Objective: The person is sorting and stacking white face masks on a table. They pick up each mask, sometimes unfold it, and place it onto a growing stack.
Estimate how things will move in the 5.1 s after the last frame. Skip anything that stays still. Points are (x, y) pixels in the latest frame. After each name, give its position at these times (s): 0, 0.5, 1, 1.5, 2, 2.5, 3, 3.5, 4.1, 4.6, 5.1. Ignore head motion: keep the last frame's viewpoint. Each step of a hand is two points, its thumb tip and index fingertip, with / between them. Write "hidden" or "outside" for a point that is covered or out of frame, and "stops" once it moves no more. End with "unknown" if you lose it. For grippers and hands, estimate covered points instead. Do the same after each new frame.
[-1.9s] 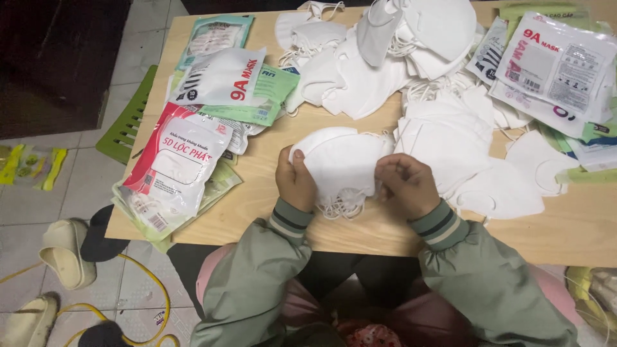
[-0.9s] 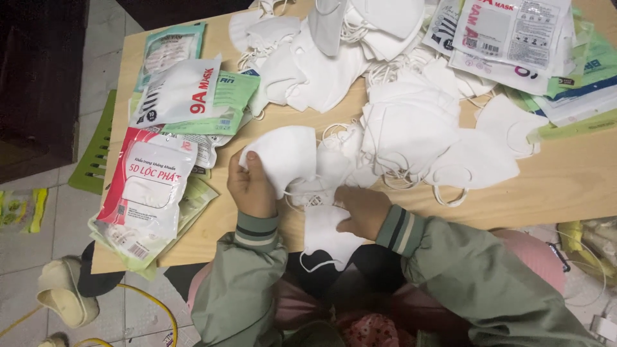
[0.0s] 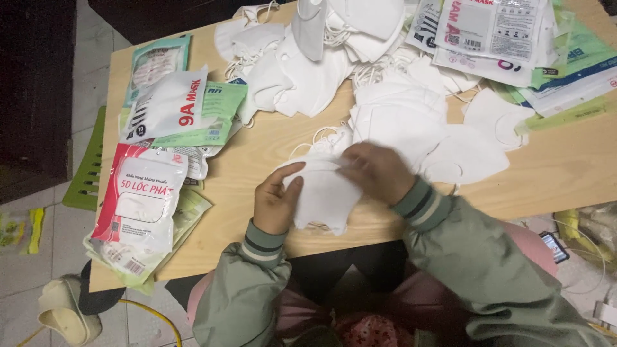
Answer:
stack of white face masks: (316, 193) (308, 183) (315, 187) (301, 178) (309, 184) (309, 183) (308, 184) (315, 193) (306, 188) (305, 190) (304, 184)
white face mask: (405, 130) (394, 137) (318, 185) hidden hidden hidden hidden hidden hidden hidden hidden
white face mask: hidden hidden (399, 132) (390, 139) (340, 178) hidden hidden hidden hidden hidden hidden
white face mask: hidden hidden hidden hidden hidden (387, 133) (377, 136) (319, 191) hidden hidden hidden
white face mask: hidden hidden hidden hidden hidden hidden hidden (395, 127) (385, 136) (327, 173) hidden
left hand: (301, 181)/(302, 165) (287, 174)/(289, 161) (304, 175)/(299, 166) (275, 169)/(258, 146) (285, 166)/(290, 158) (281, 167)/(284, 162) (280, 169)/(283, 158) (290, 169)/(290, 161) (279, 166)/(279, 160) (262, 162)/(273, 157) (286, 169)/(241, 142)
right hand: (343, 167)/(344, 152) (431, 128)/(432, 120) (348, 169)/(345, 164) (408, 149)/(416, 125) (363, 173)/(366, 162) (403, 143)/(418, 111) (402, 129)/(407, 124) (343, 170)/(344, 159) (416, 125)/(419, 120) (358, 147)/(357, 142) (379, 138)/(385, 120)

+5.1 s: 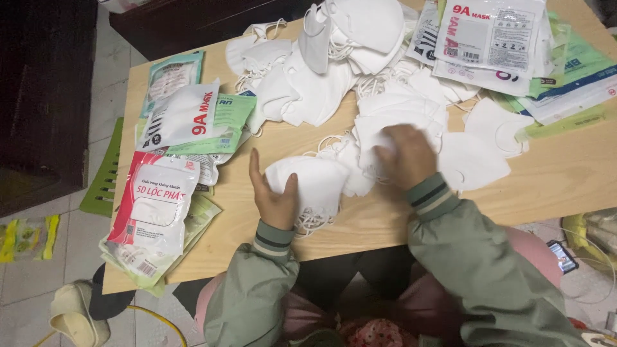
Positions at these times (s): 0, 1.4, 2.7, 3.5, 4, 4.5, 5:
white face mask: hidden hidden (391, 130) (319, 178) hidden hidden hidden
left hand: (292, 174)/(250, 148) (290, 176)/(283, 165) (289, 173)/(290, 170) (280, 174)/(285, 172) (293, 181)/(275, 153) (292, 181)/(294, 170) (293, 181)/(296, 170)
right hand: (380, 145)/(385, 129) (415, 141)/(424, 117) (404, 138)/(415, 112) (355, 162)/(351, 155) (374, 138)/(379, 126) (406, 132)/(403, 121) (410, 137)/(409, 118)

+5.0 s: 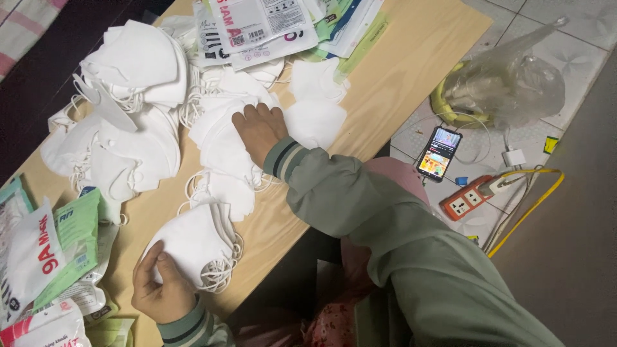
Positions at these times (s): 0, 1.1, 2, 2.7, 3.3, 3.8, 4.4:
white face mask: (225, 143) (213, 153) hidden hidden hidden hidden hidden
white face mask: hidden hidden (220, 136) (192, 205) hidden hidden hidden
white face mask: hidden hidden hidden hidden (232, 156) (222, 167) (201, 242)
left hand: (163, 260)/(160, 247) (158, 257)/(154, 249) (165, 259)/(162, 251) (144, 262)/(149, 249) (159, 262)/(101, 265) (152, 259)/(150, 249) (163, 256)/(164, 248)
right hand: (258, 140)/(244, 126) (236, 140)/(221, 123) (234, 122)/(223, 76) (213, 173)/(211, 163) (250, 149)/(238, 124) (227, 151)/(227, 145) (214, 179)/(205, 165)

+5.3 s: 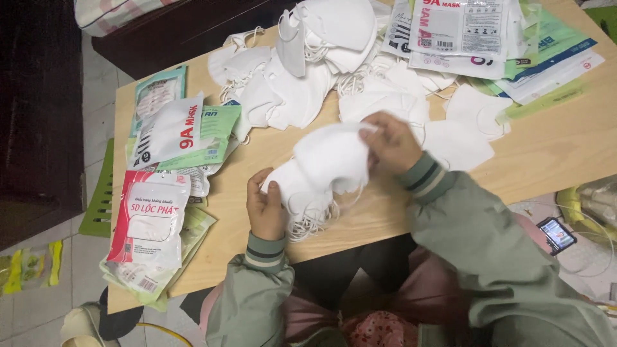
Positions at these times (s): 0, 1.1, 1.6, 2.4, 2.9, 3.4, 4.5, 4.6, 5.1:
white face mask: hidden (357, 139) (311, 193) hidden hidden hidden hidden hidden hidden
white face mask: hidden hidden (378, 122) (370, 119) (313, 184) hidden hidden hidden hidden
white face mask: hidden hidden hidden hidden (373, 118) (370, 117) (304, 194) hidden hidden
left hand: (268, 184)/(265, 171) (272, 185)/(250, 163) (286, 182)/(286, 177) (268, 180)/(270, 177) (285, 183)/(277, 167) (279, 186)/(284, 176) (283, 185)/(286, 183) (284, 185)/(287, 183) (275, 182)/(274, 179)
right hand: (364, 132)/(359, 124) (378, 123)/(377, 115) (322, 176)/(321, 173) (391, 115)/(395, 104) (318, 176)/(325, 164) (390, 121)/(401, 92) (373, 122)/(378, 102) (389, 117)/(402, 86) (388, 113)/(395, 106)

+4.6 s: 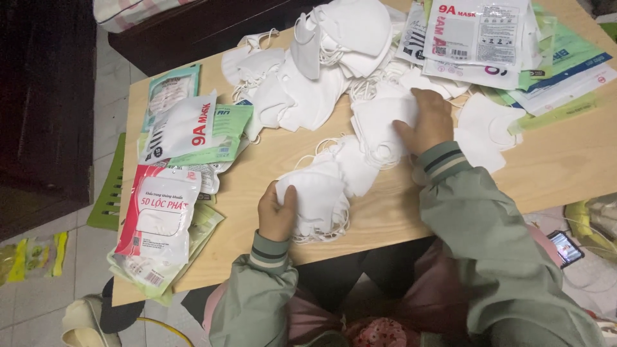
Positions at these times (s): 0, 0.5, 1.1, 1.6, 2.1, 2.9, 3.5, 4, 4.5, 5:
white face mask: (381, 125) (382, 126) (315, 186) hidden hidden hidden hidden hidden hidden hidden
white face mask: hidden hidden (382, 124) (379, 125) (377, 131) (315, 189) (313, 199) hidden hidden hidden
white face mask: hidden hidden hidden hidden hidden (364, 140) (364, 140) (366, 143) (367, 146) (321, 179)
left hand: (292, 186)/(295, 184) (284, 183)/(283, 180) (291, 183)/(277, 168) (285, 186)/(279, 168) (285, 188)/(287, 177) (285, 184)/(288, 183) (291, 185)/(290, 186) (285, 186)/(284, 188) (270, 184)/(272, 181) (284, 185)/(292, 176)
right hand: (399, 122)/(413, 91) (398, 118)/(405, 111) (324, 190)/(329, 166) (392, 130)/(403, 92) (387, 128)/(394, 117) (331, 181)/(330, 171) (321, 198)/(319, 181) (387, 150)/(375, 137) (386, 146)/(389, 125) (337, 172)/(336, 151)

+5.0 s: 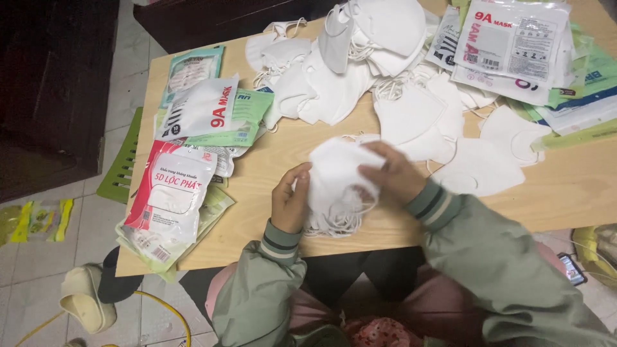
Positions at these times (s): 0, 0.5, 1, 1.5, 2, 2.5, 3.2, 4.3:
white face mask: (342, 172) (333, 193) hidden hidden hidden hidden hidden hidden
small bunch of white face masks: (371, 162) (372, 158) (357, 149) (354, 146) (420, 123) (411, 132) stops
white face mask: hidden hidden hidden hidden (428, 115) (433, 101) (540, 106) (540, 106)
left hand: (304, 174)/(311, 166) (311, 185)/(311, 174) (310, 190)/(310, 179) (310, 191)/(311, 181) (310, 193)/(308, 181) (310, 186)/(307, 178) (311, 186)/(307, 176) (312, 180)/(286, 151)
right hand: (357, 167)/(358, 145) (378, 171)/(400, 148) (367, 188)/(372, 150) (371, 162)/(366, 154) (449, 110)/(458, 94) (474, 90)/(473, 78) (464, 135)/(482, 113) (427, 126)/(436, 112)

